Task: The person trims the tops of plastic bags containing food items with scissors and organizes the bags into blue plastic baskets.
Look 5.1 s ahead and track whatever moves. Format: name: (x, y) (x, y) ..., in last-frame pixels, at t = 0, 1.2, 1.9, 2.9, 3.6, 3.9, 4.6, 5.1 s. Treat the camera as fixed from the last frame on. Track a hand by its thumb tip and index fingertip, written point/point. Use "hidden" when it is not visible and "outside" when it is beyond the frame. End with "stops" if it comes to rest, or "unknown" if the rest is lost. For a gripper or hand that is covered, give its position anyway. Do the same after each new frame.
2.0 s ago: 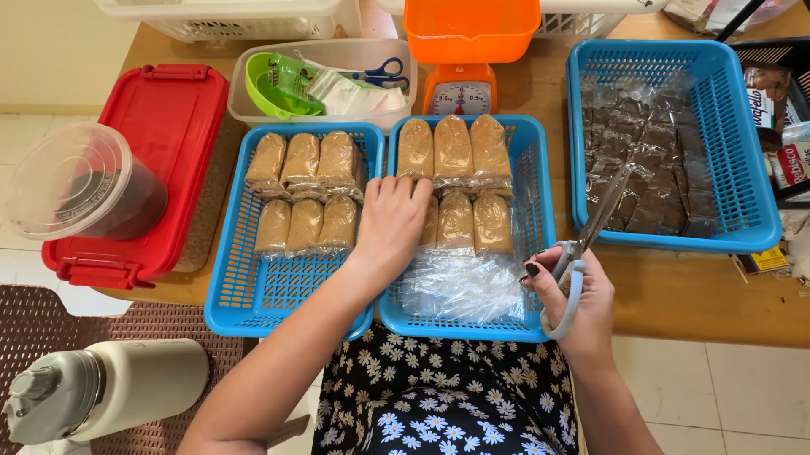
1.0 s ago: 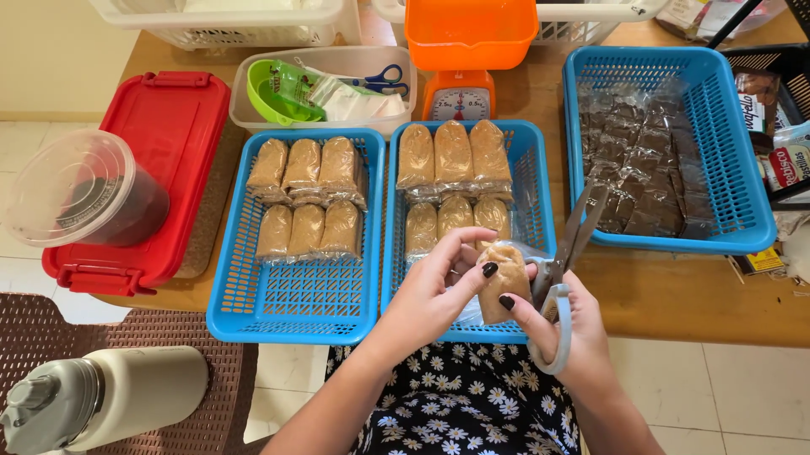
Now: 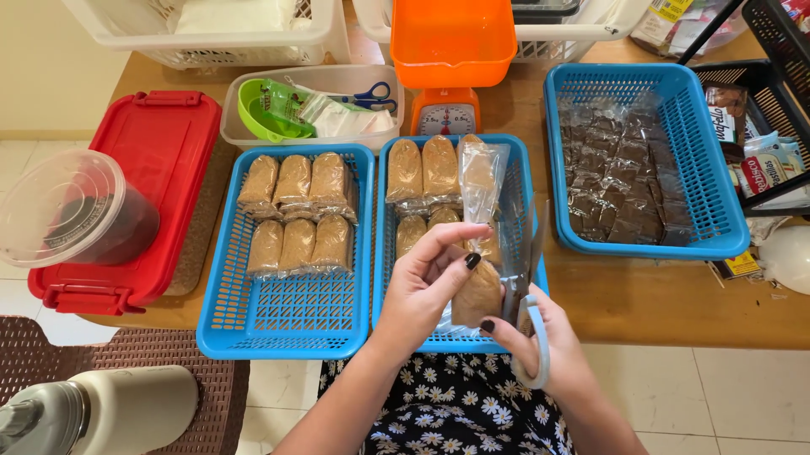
large scissors with gray-blue handles: (525, 288) (559, 304) (582, 272) (566, 262) (525, 277) (565, 258) (552, 262) (550, 264)
small bag of brown sugar: (477, 293) (459, 317) (460, 294) (507, 282) (465, 295) (290, 233) (261, 248) (258, 251)
clear plastic bag top: (481, 183) (514, 222) (480, 196) (456, 289) hidden hidden hidden hidden
left hand: (468, 261)/(484, 232) (481, 302)/(502, 261) (470, 277)/(477, 224) (450, 308)/(443, 284) (466, 280)/(473, 264) (300, 213)/(295, 192) (242, 223)/(249, 227) (265, 260)/(276, 231)
right hand: (487, 320)/(485, 287) (572, 351)/(595, 336) (557, 337)/(554, 273) (518, 293)/(530, 270) (483, 305)/(496, 282) (515, 286)/(527, 274) (511, 282)/(523, 276) (508, 282)/(520, 277)

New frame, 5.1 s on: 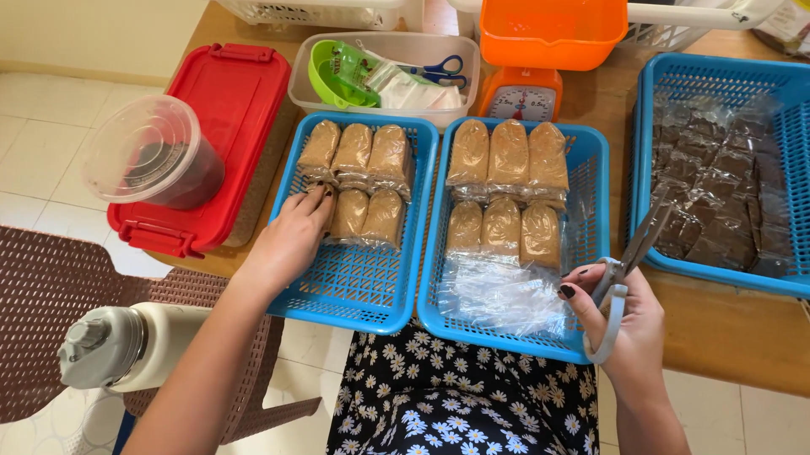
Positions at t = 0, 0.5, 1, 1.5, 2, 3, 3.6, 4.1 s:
large scissors with gray-blue handles: (619, 274) (612, 275) (609, 279) (619, 273) (612, 286) (569, 305) (606, 327) (602, 330)
small bag of brown sugar: (501, 227) (501, 227) (503, 226) (523, 234) (549, 275) (513, 293) (506, 302) (503, 317)
clear plastic bag top: hidden hidden hidden hidden (552, 215) (511, 180) (563, 205) (578, 229)
left hand: (315, 224)/(328, 197) (419, 220)/(425, 206) (491, 221)/(477, 216) (510, 226)/(509, 222) (533, 258)/(518, 242) (518, 252)/(515, 236) (514, 281)/(548, 248) (526, 301)/(557, 269)
right hand: (566, 286)/(581, 282) (560, 282)/(578, 277) (558, 283)/(576, 279) (567, 280)/(587, 276) (553, 307)/(570, 290) (519, 328)/(536, 307) (606, 372)/(604, 357) (608, 367)/(612, 370)

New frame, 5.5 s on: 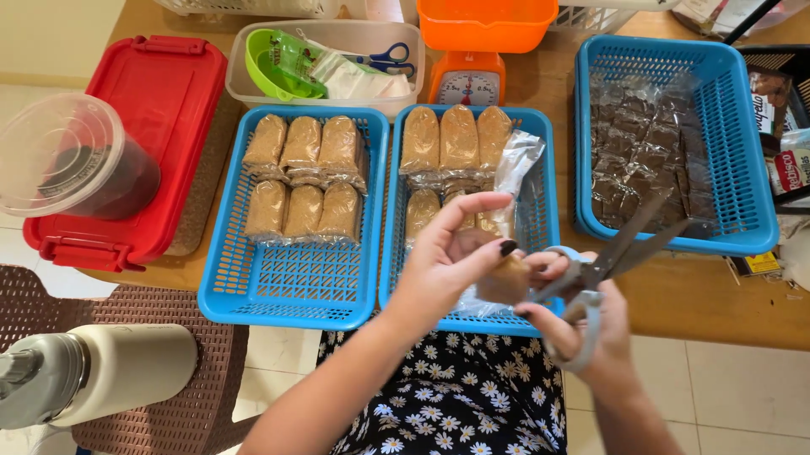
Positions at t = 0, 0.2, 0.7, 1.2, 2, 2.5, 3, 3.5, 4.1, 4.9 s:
large scissors with gray-blue handles: (591, 274) (585, 274) (606, 272) (576, 273) (590, 251) (593, 253) (591, 252) (583, 255) (578, 253) (586, 263)
small bag of brown sugar: (502, 281) (512, 281) (530, 278) (500, 283) (303, 212) stops
small bag of brown sugar: (495, 217) (495, 217) (495, 217) (495, 217) (495, 217) (495, 217) (495, 217) (495, 217) (509, 217) (521, 259)
clear plastic bag top: (515, 167) (504, 181) (466, 275) hidden hidden hidden hidden hidden hidden hidden
left hand: (507, 249)/(509, 202) (484, 239)/(494, 217) (457, 313)/(450, 295) (490, 269)/(501, 242) (301, 189)/(299, 188) (313, 209)/(303, 191) (311, 230)/(311, 194) (448, 224)/(448, 218) (497, 222)/(488, 198) (492, 251)/(481, 215)
right hand: (518, 308)/(546, 280) (526, 299)/(539, 276) (546, 288)/(561, 273) (516, 293)/(532, 277) (536, 267)/(547, 260) (539, 268)/(550, 262) (538, 266)/(549, 260) (534, 264)/(548, 258) (527, 264)/(543, 258) (530, 283)/(541, 269)

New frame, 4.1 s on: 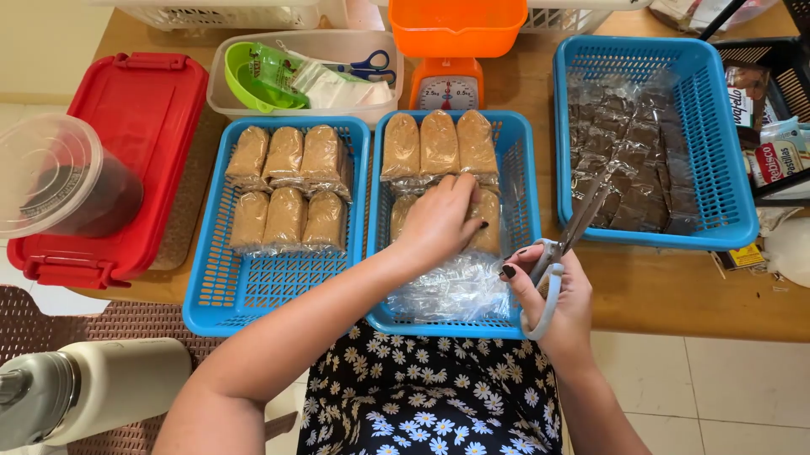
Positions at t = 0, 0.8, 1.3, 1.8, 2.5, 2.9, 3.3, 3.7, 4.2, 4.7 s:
large scissors with gray-blue handles: (557, 253) (562, 262) (538, 282) (525, 281) (543, 306) (545, 312) (545, 316) (543, 316) (543, 320) (551, 261)
small bag of brown sugar: (482, 220) (488, 259) (464, 281) (451, 291) (427, 318) (431, 326) (439, 333) (436, 333) (436, 331) (486, 285)
clear plastic bag top: hidden hidden (464, 186) (457, 178) (490, 203) (495, 214) (508, 223) (508, 222) (507, 221) (460, 169)
left hand: (480, 224)/(470, 200) (466, 254)/(455, 218) (455, 253)/(466, 217) (450, 264)/(458, 233) (448, 294)/(472, 255) (456, 300)/(479, 267) (463, 308)/(487, 275) (457, 308)/(485, 273) (455, 308)/(486, 265) (464, 254)/(459, 213)
right hand: (507, 265)/(523, 259) (508, 285)/(519, 269) (486, 308)/(496, 292) (482, 315)/(487, 293) (545, 354)/(559, 340) (548, 357)/(568, 349) (544, 369)/(567, 348) (541, 364)/(571, 348) (540, 353)/(556, 358) (504, 290)/(517, 269)

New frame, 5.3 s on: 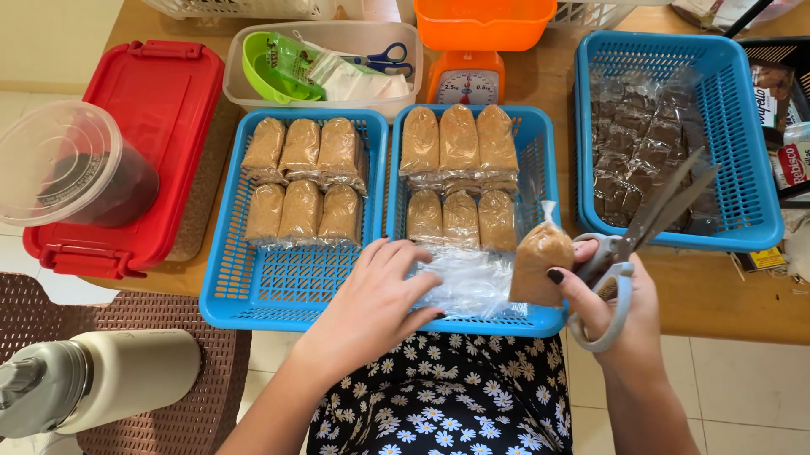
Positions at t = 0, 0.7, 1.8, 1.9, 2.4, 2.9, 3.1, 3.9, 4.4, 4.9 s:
large scissors with gray-blue handles: (620, 250) (573, 256) (595, 246) (596, 247) (590, 248) (591, 246) (587, 248) (582, 244) (558, 256) (559, 265)
small bag of brown sugar: (540, 265) (501, 272) (341, 213) stops
small bag of brown sugar: (424, 216) (424, 216) (424, 216) (424, 216) (424, 216) (432, 216) (435, 216) (467, 179) (520, 259) (530, 271)
left hand: (443, 308)/(434, 286) (493, 268)/(500, 236) (342, 194)/(326, 185) (355, 230)/(354, 198) (343, 236)/(345, 195) (441, 216)/(445, 217) (425, 209)/(422, 202) (436, 184)/(435, 181) (481, 243)/(480, 217) (495, 270)/(505, 260)
right hand: (558, 275)/(579, 258) (520, 278)/(536, 262) (544, 261)/(554, 256) (544, 263)/(554, 258) (540, 259)/(553, 255) (538, 256)/(552, 253) (536, 257)/(551, 255) (532, 256)/(547, 251) (511, 278)/(524, 260) (521, 280)/(512, 252)

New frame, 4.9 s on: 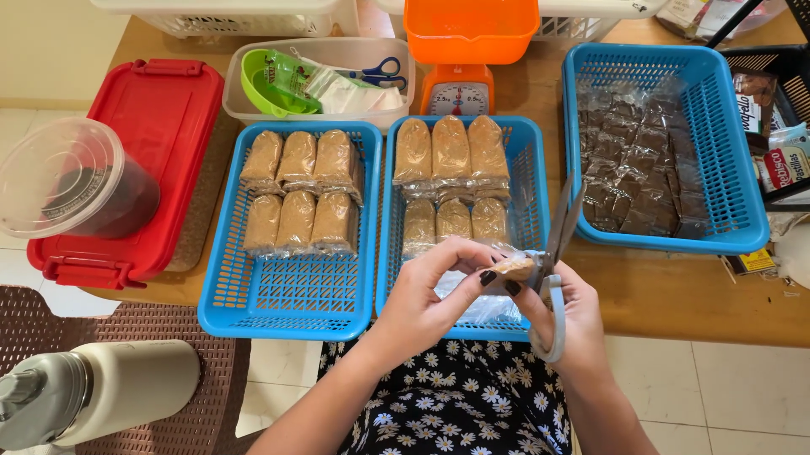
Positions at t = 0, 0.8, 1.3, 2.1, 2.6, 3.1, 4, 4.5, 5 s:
large scissors with gray-blue handles: (548, 270) (547, 274) (525, 283) (557, 316) (556, 317) (555, 314) (603, 258) (565, 265) (547, 273)
small bag of brown sugar: (506, 273) (501, 286) (480, 297) (449, 332) (452, 330) (453, 333) (536, 269) (506, 280) (489, 283)
clear plastic bag top: hidden (517, 235) (478, 200) (500, 222) (503, 226) (508, 226) (449, 277) hidden hidden
left hand: (484, 275)/(494, 265) (481, 280)/(506, 238) (473, 269)/(488, 237) (470, 307)/(499, 264) (474, 310)/(499, 258) (473, 315)/(503, 260) (412, 288)/(426, 260) (465, 286)/(469, 257) (478, 281)/(489, 248)
right hand: (512, 285)/(503, 258) (509, 291)/(507, 264) (487, 304)/(488, 285) (561, 363)/(583, 348) (556, 355)/(576, 356) (549, 347)/(566, 354) (551, 274)/(566, 261) (519, 287)/(531, 272) (503, 293)/(515, 275)

